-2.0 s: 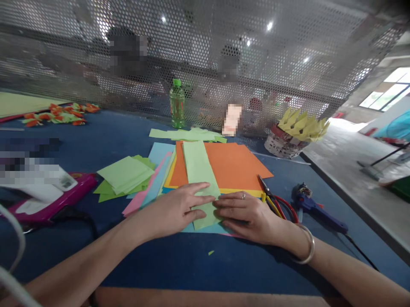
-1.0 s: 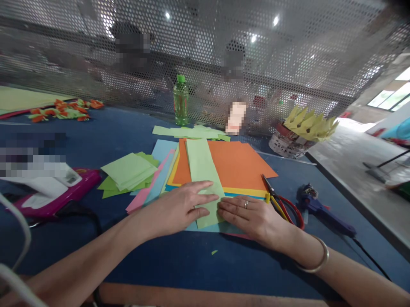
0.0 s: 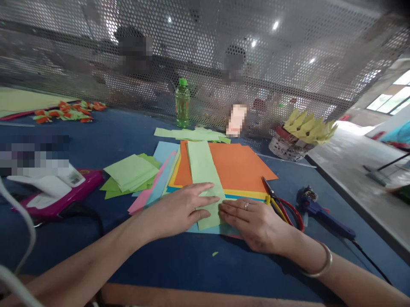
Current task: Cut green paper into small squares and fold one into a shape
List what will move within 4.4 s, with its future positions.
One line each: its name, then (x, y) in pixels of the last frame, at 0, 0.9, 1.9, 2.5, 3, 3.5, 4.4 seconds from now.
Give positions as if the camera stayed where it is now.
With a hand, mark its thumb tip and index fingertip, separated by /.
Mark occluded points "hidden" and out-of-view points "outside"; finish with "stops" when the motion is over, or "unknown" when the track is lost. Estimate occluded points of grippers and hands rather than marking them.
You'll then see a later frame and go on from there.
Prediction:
long light green paper strips: (204, 174) (204, 174) (204, 174) (204, 174) (204, 174) (203, 170) (218, 165)
left hand: (210, 212)/(221, 201) (209, 213)/(218, 197) (202, 206)/(215, 190) (202, 208)/(215, 204) (214, 220)/(211, 210) (214, 221)/(214, 209) (212, 180)/(214, 182)
right hand: (236, 226)/(221, 218) (233, 221)/(217, 214) (229, 225)/(211, 211) (231, 228)/(212, 211) (226, 182)/(221, 178) (212, 187)/(220, 190) (219, 182)/(220, 185)

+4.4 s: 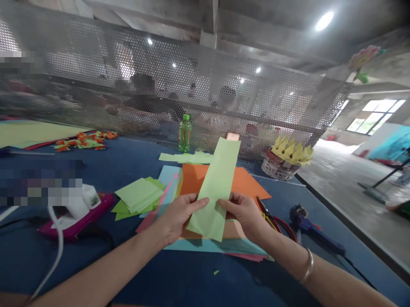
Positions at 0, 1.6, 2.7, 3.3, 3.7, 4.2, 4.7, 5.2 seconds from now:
scissors with yellow and red handles: hidden (276, 237) (248, 225) (247, 227) (246, 226) (248, 227) (244, 226) (244, 230)
left hand: (213, 198)/(214, 201) (212, 206)/(211, 209) (212, 212)/(216, 210) (212, 211)/(215, 211) stops
right hand: (218, 200)/(219, 204) (273, 236)/(253, 244) (244, 234)/(233, 239) (244, 240)/(241, 244) (242, 235)/(231, 235) (244, 237)/(228, 228) (242, 235)/(234, 244) (235, 238)/(234, 244)

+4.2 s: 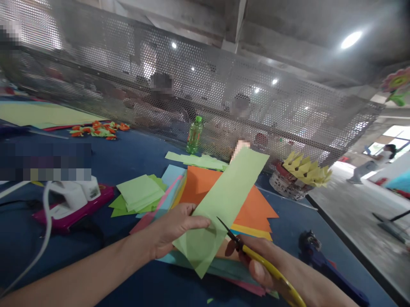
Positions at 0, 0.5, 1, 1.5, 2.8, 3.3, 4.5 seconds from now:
long light green paper strips: (225, 200) (225, 201) (226, 201) (217, 214) (218, 218) (219, 215) (216, 213)
scissors with yellow and red handles: (255, 255) (253, 255) (250, 257) (249, 258) (243, 259) (241, 259) (239, 264)
left hand: (214, 225)/(216, 224) (214, 225)/(216, 224) (213, 226)/(215, 226) (212, 227)/(214, 224) (211, 235)/(214, 231) (211, 237)/(214, 235) (208, 242)/(211, 237)
right hand: (250, 267)/(230, 250) (251, 269)/(236, 273) (240, 268)/(234, 269) (234, 271)/(234, 268) (227, 270)/(231, 274) (228, 275)/(232, 270) (221, 282)/(238, 272)

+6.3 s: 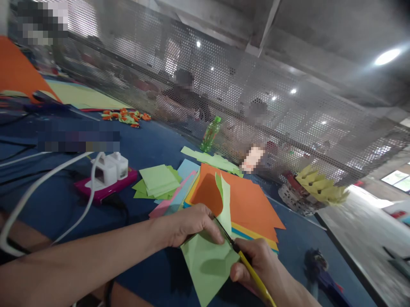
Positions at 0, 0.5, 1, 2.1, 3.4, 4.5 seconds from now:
long light green paper strips: (225, 207) (228, 206) (228, 206) (231, 209) (248, 192) (230, 193)
scissors with yellow and red handles: (246, 263) (256, 245) (271, 230) hidden (281, 238) (281, 238)
small stack of light green paper squares: hidden (209, 255) (174, 184) (163, 186) stops
single light green paper square: hidden hidden hidden (201, 194) (226, 219) (219, 219)
left hand: (223, 245)/(225, 239) (225, 236)/(222, 232) (179, 173)/(179, 173) (209, 180)/(206, 190) (227, 206)/(226, 212) (220, 208)/(220, 201)
right hand: (228, 273)/(240, 269) (237, 244)/(243, 249) (270, 226)/(272, 229) (240, 210)/(243, 209) (233, 203)/(231, 199) (233, 209)/(223, 219)

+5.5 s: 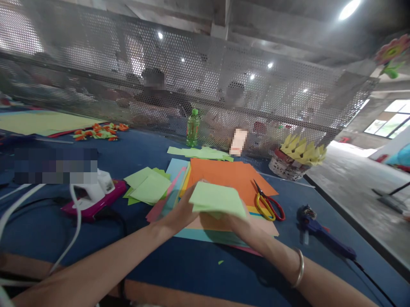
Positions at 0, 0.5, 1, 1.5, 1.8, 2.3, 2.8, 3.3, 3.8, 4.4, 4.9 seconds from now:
long light green paper strips: (218, 200) (217, 182) (218, 184) (217, 185) (218, 183) (212, 181) (212, 183) (211, 184) (211, 184) (211, 182) (215, 181)
single light green paper square: (210, 210) (209, 214) (212, 216) (211, 218) (211, 216) stops
left hand: (216, 191)/(216, 192) (218, 204)/(225, 198) (217, 213)/(227, 199) (218, 208)/(229, 202) (223, 210)/(227, 204) (220, 210)/(225, 201) (217, 215)/(223, 204) (217, 215)/(221, 206) (218, 213)/(223, 201) (221, 207)/(224, 200) (221, 205)/(225, 201)
right hand: (218, 196)/(217, 199) (219, 195)/(214, 200) (220, 197)/(216, 200) (220, 197)/(213, 201) (220, 197)/(215, 202) (223, 194)/(227, 191) (212, 228)/(212, 195) (214, 227)/(210, 198) (214, 227)/(209, 200) (212, 227)/(209, 200) (222, 196)/(226, 193)

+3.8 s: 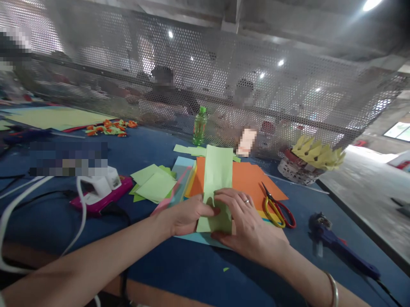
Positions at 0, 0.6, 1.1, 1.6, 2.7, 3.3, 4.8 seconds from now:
long light green paper strips: (217, 184) (217, 182) (222, 182) (229, 185) (221, 180) (225, 181) (221, 185)
left hand: (224, 216)/(229, 203) (227, 211)/(230, 202) (228, 208)/(231, 203) (227, 198)/(232, 199) (220, 192)/(225, 193) (227, 198)/(228, 197) (223, 196)/(221, 200)
right hand: (220, 230)/(215, 202) (217, 230)/(215, 202) (228, 198)/(232, 195) (229, 200)/(224, 198) (225, 200)/(235, 218) (224, 207)/(221, 216) (277, 212)/(276, 207)

